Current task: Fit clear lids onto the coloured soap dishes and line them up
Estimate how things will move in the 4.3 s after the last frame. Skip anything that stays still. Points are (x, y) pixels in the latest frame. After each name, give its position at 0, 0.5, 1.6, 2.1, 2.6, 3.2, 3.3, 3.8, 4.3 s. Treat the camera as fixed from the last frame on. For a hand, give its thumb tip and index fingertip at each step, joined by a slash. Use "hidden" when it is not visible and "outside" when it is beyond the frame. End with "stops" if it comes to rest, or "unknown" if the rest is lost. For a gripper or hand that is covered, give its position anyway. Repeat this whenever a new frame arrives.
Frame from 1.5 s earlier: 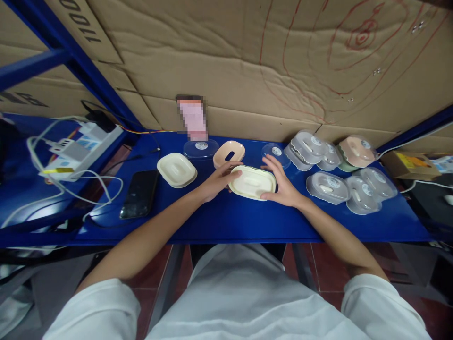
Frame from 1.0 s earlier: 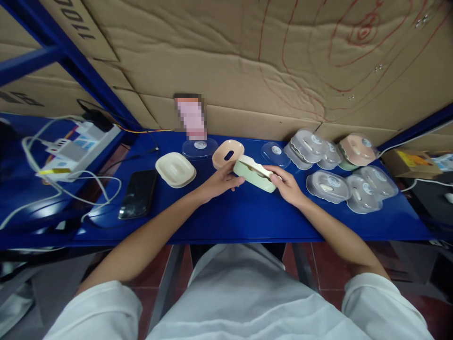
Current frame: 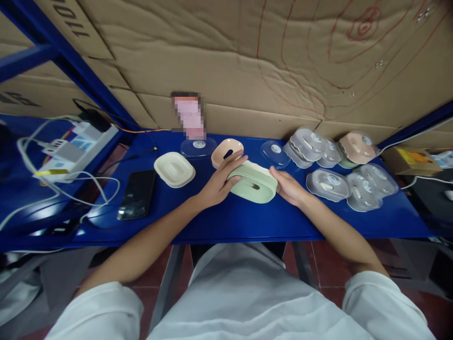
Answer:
green soap dish with cream base: (253, 183) (250, 184) (334, 129) (343, 140) (340, 142) (335, 145) stops
peach slotted soap dish: (227, 153) (227, 153) (227, 153) (227, 153) (227, 153) (236, 160) (234, 159) (241, 160) (252, 162)
cream soap dish base: (174, 169) (174, 169) (174, 169) (174, 169) (174, 169) (174, 169) (174, 169) (171, 167) (219, 180)
left hand: (241, 178)/(249, 158) (239, 170)/(242, 159) (247, 192)/(254, 184) (247, 191)/(252, 186) (235, 178)/(240, 167) (228, 167)/(224, 161) (223, 164)/(216, 159) (208, 168)/(199, 164) (224, 181)/(239, 177)
right hand: (268, 167)/(257, 175) (261, 187)/(250, 179) (346, 136)/(341, 134) (352, 145)/(361, 138) unknown

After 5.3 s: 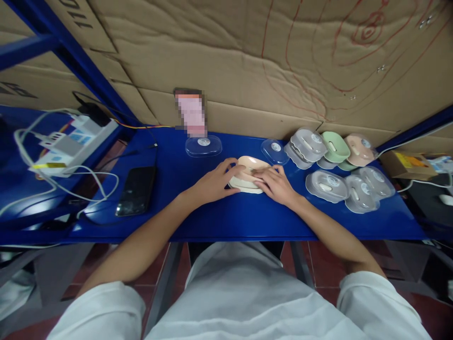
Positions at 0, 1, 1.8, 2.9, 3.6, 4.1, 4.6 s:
green soap dish with cream base: (335, 147) (335, 147) (335, 147) (335, 147) (335, 147) (337, 146) (246, 180)
peach slotted soap dish: (252, 171) (251, 176) (246, 176) (252, 175) (259, 173) (275, 160) (277, 155)
cream soap dish base: (248, 183) (249, 185) (246, 184) (247, 185) (250, 181) (261, 166) hidden
clear lid with round sticker: (275, 151) (275, 151) (275, 151) (248, 171) (254, 171) (271, 157) (277, 153)
clear lid with round sticker: (204, 145) (204, 145) (204, 145) (204, 145) (204, 145) (204, 145) (213, 157)
left hand: (238, 189)/(244, 170) (237, 188)/(244, 181) (236, 190)/(239, 182) (241, 189)/(244, 163) (240, 185)/(241, 161) (239, 169)/(245, 152) (212, 170)/(215, 154)
right hand: (254, 183)/(252, 178) (253, 190)/(244, 182) (257, 185)/(251, 169) (257, 187)/(247, 171) (274, 169)/(270, 155) (329, 155)/(335, 151) (265, 197)/(254, 184)

